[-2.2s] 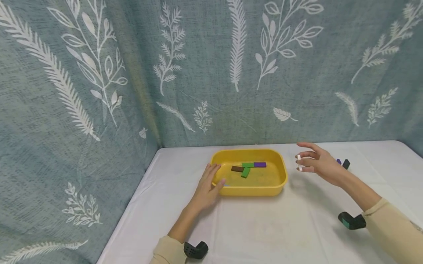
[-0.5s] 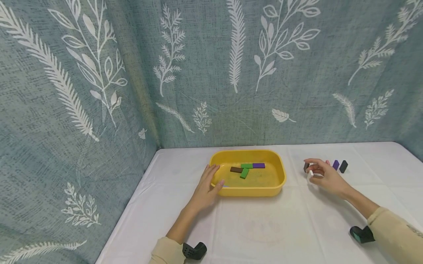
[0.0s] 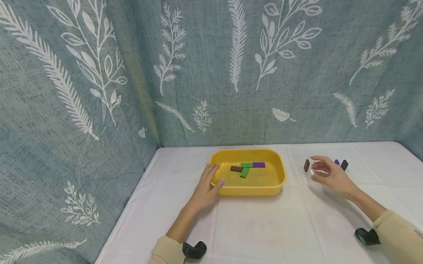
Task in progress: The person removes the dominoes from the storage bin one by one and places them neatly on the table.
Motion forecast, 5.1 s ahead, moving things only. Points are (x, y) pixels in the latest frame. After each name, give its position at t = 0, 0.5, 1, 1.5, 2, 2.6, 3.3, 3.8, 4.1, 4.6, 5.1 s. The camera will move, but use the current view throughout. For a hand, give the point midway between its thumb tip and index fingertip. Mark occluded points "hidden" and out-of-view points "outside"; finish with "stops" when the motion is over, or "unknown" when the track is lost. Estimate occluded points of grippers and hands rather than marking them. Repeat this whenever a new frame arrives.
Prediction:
right hand: (300, 166) (315, 167) (299, 168) (275, 158) (251, 154) (231, 169) (212, 177) (207, 176) (207, 174) (208, 170) (211, 167)

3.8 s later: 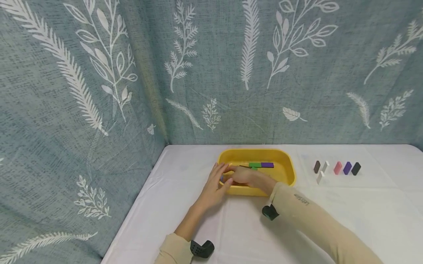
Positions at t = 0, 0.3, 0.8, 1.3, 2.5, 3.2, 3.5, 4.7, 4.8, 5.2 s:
light blue domino: (224, 180) (224, 179) (224, 178) (225, 177) hidden (224, 179) (230, 173) (254, 148) (261, 146) (304, 142)
right hand: (215, 174) (215, 172) (216, 169) (219, 165) (215, 168) (214, 167) (214, 167) (246, 133) (253, 130) (293, 125)

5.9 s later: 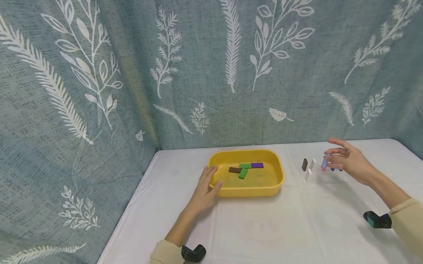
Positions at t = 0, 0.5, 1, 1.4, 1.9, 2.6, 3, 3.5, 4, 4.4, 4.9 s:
light blue domino: (325, 164) (320, 173) stops
green domino: (243, 173) (243, 173) (243, 173) (243, 173) (243, 173) (243, 173) (243, 173) (243, 173) (239, 172) (230, 178) (214, 181)
right hand: (314, 147) (305, 164) (304, 166) (304, 166) (312, 164) (308, 158) (264, 151) (239, 159) (230, 161) (219, 167) (208, 173)

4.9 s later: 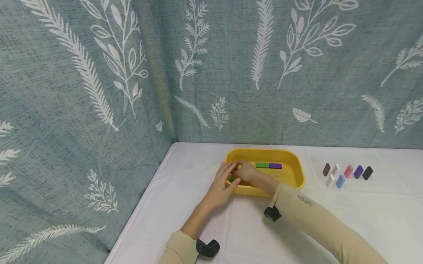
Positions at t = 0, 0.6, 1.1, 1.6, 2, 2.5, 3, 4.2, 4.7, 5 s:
green domino: (231, 178) hidden hidden hidden hidden (258, 167) (287, 160) (372, 169) (364, 180) (361, 181)
right hand: (224, 170) (221, 172) (219, 172) (222, 174) (225, 175) (247, 157) (273, 149) (356, 154) (346, 166) (343, 167)

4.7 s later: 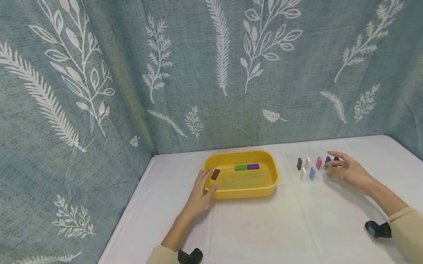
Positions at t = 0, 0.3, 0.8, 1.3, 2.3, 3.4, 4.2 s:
right hand: (315, 159) (312, 161) (310, 163) (310, 163) (314, 161) (275, 157) (230, 156)

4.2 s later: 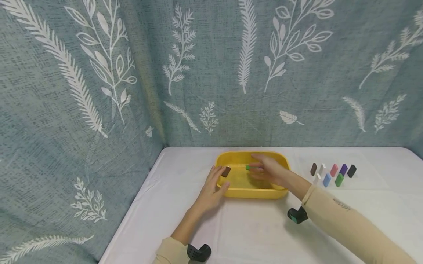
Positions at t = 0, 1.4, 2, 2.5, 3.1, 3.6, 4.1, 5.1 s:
brown domino: (226, 172) hidden hidden hidden (226, 176) (258, 156) (303, 144) (358, 178)
right hand: (244, 155) (213, 167) (211, 169) (209, 173) (218, 164) (249, 145) (293, 133) (345, 163)

